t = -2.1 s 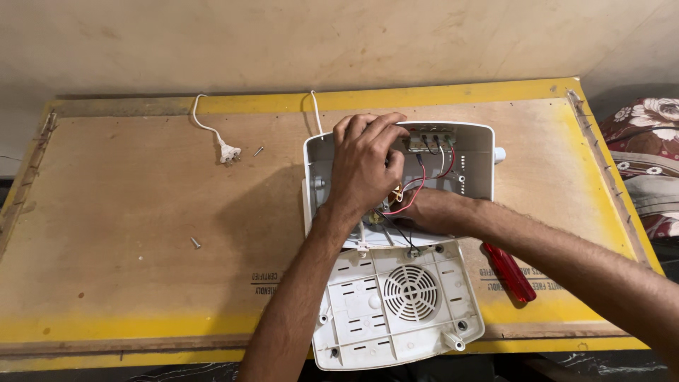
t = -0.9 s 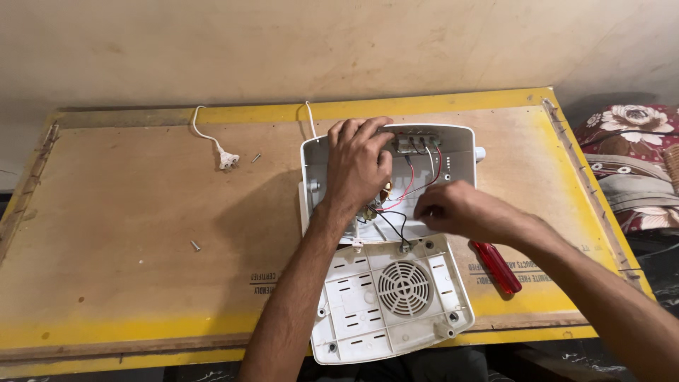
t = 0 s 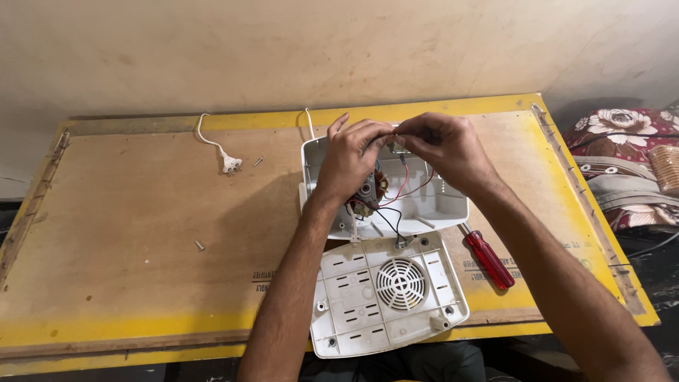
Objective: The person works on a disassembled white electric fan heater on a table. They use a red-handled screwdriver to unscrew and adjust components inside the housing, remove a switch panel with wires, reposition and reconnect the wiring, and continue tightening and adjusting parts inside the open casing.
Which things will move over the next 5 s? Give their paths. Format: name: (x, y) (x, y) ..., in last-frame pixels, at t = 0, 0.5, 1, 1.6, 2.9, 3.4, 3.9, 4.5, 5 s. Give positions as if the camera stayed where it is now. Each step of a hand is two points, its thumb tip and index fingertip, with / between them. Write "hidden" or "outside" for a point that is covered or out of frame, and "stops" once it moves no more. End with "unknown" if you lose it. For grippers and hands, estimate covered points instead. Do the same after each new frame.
white plastic appliance housing: (385, 185) (386, 184) (394, 180) (396, 182) (401, 186) (396, 185) (395, 184) (391, 183) (384, 183)
left hand: (388, 138)/(393, 133) (390, 147)/(397, 142) (382, 132)/(375, 114) (374, 132)/(374, 127) (374, 137)/(377, 129) (371, 138)/(373, 128) (373, 136)/(373, 130) (367, 136)/(367, 131) (366, 136)/(365, 127)
right hand: (402, 140)/(400, 132) (402, 148)/(402, 136) (405, 154)/(407, 143) (402, 151)/(403, 150) (410, 156)/(408, 152) (401, 152)/(400, 150) (397, 154)/(399, 152) (392, 152)/(393, 148) (388, 154)/(389, 146)

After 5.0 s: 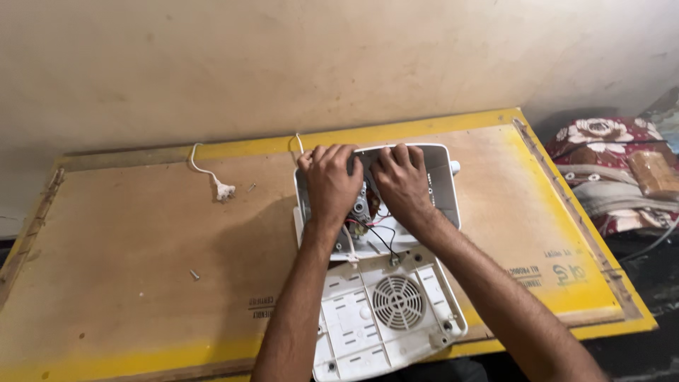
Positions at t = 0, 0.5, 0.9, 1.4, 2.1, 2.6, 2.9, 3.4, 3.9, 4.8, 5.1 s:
right hand: (379, 173)/(379, 166) (382, 171)/(382, 164) (380, 177)/(379, 170) (383, 175)/(379, 166) (377, 172)/(384, 172) (380, 171)/(387, 170) (378, 168)/(384, 166) (376, 173)/(382, 171) (375, 169)/(383, 169) (492, 228)/(504, 204) (476, 275)/(489, 246)

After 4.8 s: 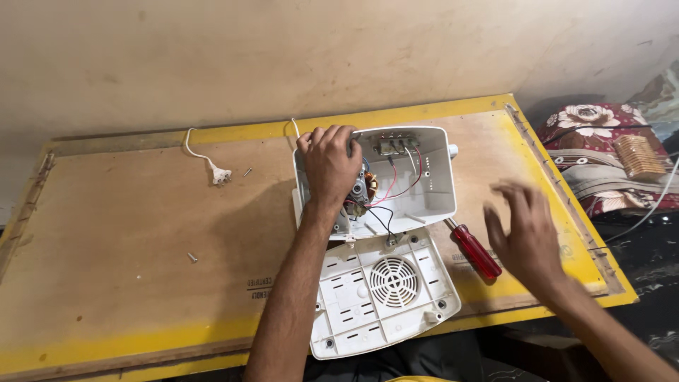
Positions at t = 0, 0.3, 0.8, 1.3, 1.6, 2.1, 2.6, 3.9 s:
red-handled screwdriver: (468, 245) (466, 241) (500, 227) (448, 202) (415, 194) (392, 192) (388, 193) (383, 187)
left hand: (353, 140)/(351, 133) (356, 143)/(349, 130) (370, 141)/(363, 128) (366, 168)/(365, 164) (365, 170)/(364, 166) (365, 171)/(363, 164) (362, 168)/(361, 163) (362, 165)/(361, 158)
right hand: (485, 210)/(496, 186) (468, 257)/(481, 230) (507, 246)/(516, 241) (466, 230)/(474, 205) (420, 222)/(432, 205) (401, 228)/(397, 211) (399, 234)/(391, 213) (386, 223)/(383, 206)

